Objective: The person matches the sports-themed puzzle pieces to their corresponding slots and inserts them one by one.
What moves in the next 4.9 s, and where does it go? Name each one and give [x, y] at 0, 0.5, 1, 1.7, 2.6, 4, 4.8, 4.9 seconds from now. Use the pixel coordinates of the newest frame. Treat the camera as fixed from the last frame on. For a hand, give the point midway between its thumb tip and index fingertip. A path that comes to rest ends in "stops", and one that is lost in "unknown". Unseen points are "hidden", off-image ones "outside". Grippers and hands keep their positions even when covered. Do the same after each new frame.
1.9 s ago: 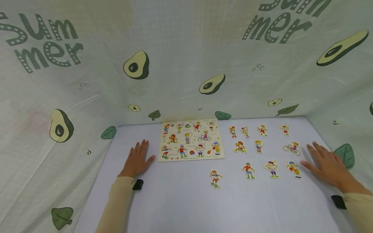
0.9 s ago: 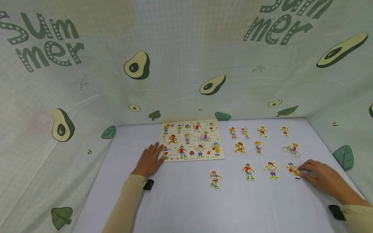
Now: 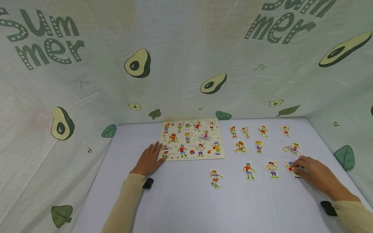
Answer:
basketball player puzzle piece: [293, 169] [284, 161] [266, 154] [239, 150] [219, 149] stops
right hand: [298, 173] [289, 164] [270, 156] [242, 152] [224, 149] [218, 148] [227, 148] [230, 148]

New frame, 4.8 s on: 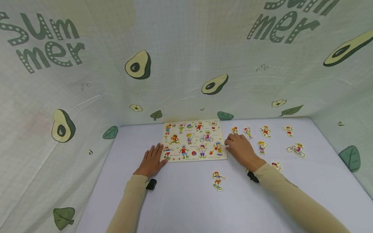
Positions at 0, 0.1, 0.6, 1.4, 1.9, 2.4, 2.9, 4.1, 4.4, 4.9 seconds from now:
baseball player puzzle piece: [276, 167] [276, 167] [276, 169] [276, 171] [275, 171] [273, 169] [267, 160] [228, 149] [220, 149] [210, 150]
right hand: [229, 149] [232, 149] [254, 155] [280, 171] [279, 174] [278, 170] [271, 161] [230, 148] [221, 148] [211, 150]

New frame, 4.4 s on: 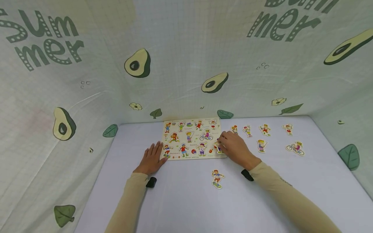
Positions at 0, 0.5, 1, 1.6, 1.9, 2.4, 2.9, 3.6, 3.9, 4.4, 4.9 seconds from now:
baseball player puzzle piece: [220, 147] [210, 148] [203, 149] stops
roller skater puzzle piece: [251, 169] [251, 169] [251, 169] [251, 169] [251, 169] [251, 169] [251, 169] [251, 169] [251, 170] [251, 170] [242, 162]
right hand: [221, 146] [211, 148] [204, 148] [201, 149] [202, 149] [202, 149] [221, 151] [249, 163] [253, 172] [254, 173] [245, 164]

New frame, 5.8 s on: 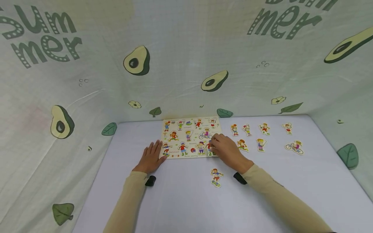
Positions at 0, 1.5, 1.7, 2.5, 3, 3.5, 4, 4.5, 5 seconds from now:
roller skater puzzle piece: [210, 148] [183, 148] stops
right hand: [212, 150] [184, 148] [184, 149] [183, 150] [183, 149] [183, 150] [183, 151] [183, 149] [200, 153]

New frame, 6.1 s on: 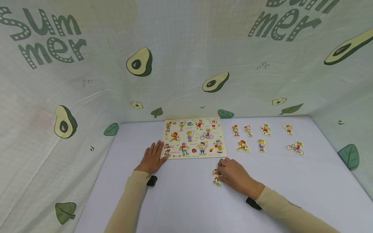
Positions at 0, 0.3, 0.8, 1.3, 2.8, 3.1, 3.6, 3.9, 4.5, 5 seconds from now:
skateboarder puzzle piece: [217, 178] [217, 178] [215, 167] [203, 157] [169, 150] stops
right hand: [221, 180] [218, 180] [216, 169] [202, 158] [168, 149] [166, 148] [168, 148] [181, 145] [222, 144] [244, 149]

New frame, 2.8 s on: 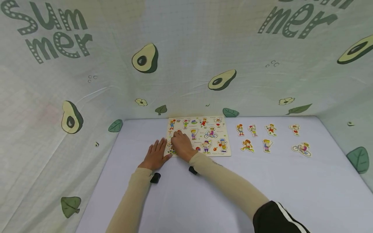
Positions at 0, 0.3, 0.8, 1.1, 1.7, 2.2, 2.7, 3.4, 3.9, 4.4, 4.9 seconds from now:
runner puzzle piece: [248, 146] [248, 146] [248, 146] [248, 146] [247, 146] [247, 146] [247, 145] [246, 143] [229, 141] [208, 137] [190, 137]
right hand: [172, 147] [170, 146] [172, 146] [186, 143] [227, 143] [249, 149] [251, 147] [250, 145] [233, 140] [209, 137] [190, 137]

